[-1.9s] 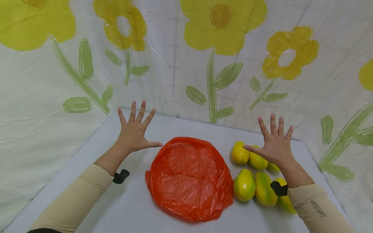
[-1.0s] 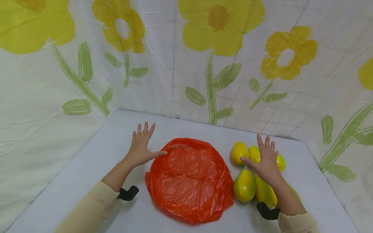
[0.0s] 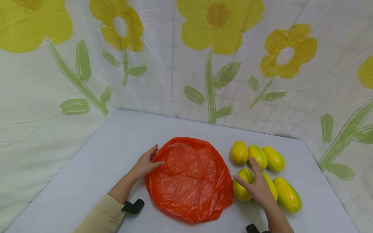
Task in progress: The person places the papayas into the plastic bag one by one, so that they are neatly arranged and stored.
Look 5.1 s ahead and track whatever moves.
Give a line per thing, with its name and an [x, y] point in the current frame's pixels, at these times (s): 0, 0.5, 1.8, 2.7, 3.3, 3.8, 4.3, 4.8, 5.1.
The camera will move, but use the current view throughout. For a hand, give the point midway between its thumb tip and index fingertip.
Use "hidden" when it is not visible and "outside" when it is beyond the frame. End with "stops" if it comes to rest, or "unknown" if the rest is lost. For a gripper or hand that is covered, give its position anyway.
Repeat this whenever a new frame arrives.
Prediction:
yellow-green papaya: [242, 185] [242, 184] [240, 183] [238, 183] [238, 183] [238, 174] [219, 160] [195, 151] [183, 153]
right hand: [240, 166] [237, 168] [234, 172] [233, 173] [234, 173] [234, 164] [216, 151] [191, 142] [179, 145]

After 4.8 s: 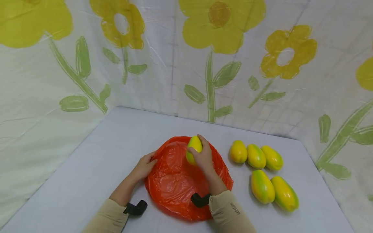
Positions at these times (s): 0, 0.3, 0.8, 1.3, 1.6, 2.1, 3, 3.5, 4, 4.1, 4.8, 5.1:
yellow-green papaya: [195, 150] [182, 152] [174, 153] [172, 153] stops
right hand: [191, 141] [178, 144] [170, 144] [168, 145] [169, 145] [167, 145] [175, 143] [190, 141] [216, 136] [221, 137] [236, 143] [232, 146]

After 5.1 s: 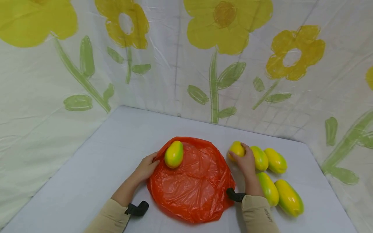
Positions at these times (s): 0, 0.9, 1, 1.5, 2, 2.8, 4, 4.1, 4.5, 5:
small yellow papaya: [236, 152] [235, 152] [235, 152] [236, 149] [237, 147] [216, 141] [188, 147] [188, 148] [189, 151] [189, 153]
right hand: [235, 147] [234, 148] [234, 149] [234, 145] [235, 143] [213, 138] [184, 144] [184, 145] [185, 148] [185, 148]

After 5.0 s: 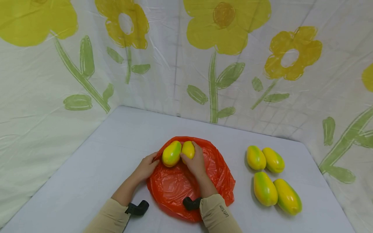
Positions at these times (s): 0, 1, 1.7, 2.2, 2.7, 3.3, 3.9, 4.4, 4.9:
right hand: [184, 148] [194, 146] [226, 156] [252, 162] [263, 173] [258, 176] stops

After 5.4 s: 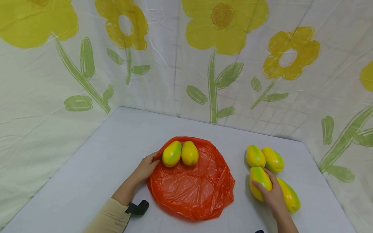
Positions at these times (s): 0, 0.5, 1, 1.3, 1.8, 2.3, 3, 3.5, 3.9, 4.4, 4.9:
yellow-green papaya: [260, 183] [257, 175] [249, 167] [240, 159] [226, 152] [212, 150] [206, 151] [207, 154] stops
right hand: [257, 172] [254, 165] [246, 158] [238, 150] [224, 144] [209, 142] [204, 145] stops

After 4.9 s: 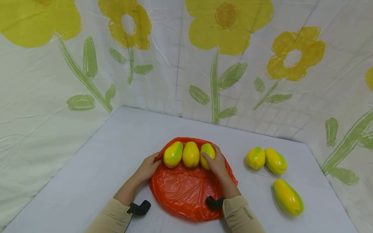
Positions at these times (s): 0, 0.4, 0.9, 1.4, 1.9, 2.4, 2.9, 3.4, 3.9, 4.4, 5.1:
yellow-green papaya: [256, 158] [256, 158] [256, 158] [256, 158] [256, 158] [254, 157] [250, 157] [251, 156] [252, 156] [251, 156] [247, 155]
right hand: [205, 148] [211, 144] [222, 141] [246, 142] [255, 147] [253, 149] [248, 150] [250, 152] [250, 152] [250, 151] [246, 149]

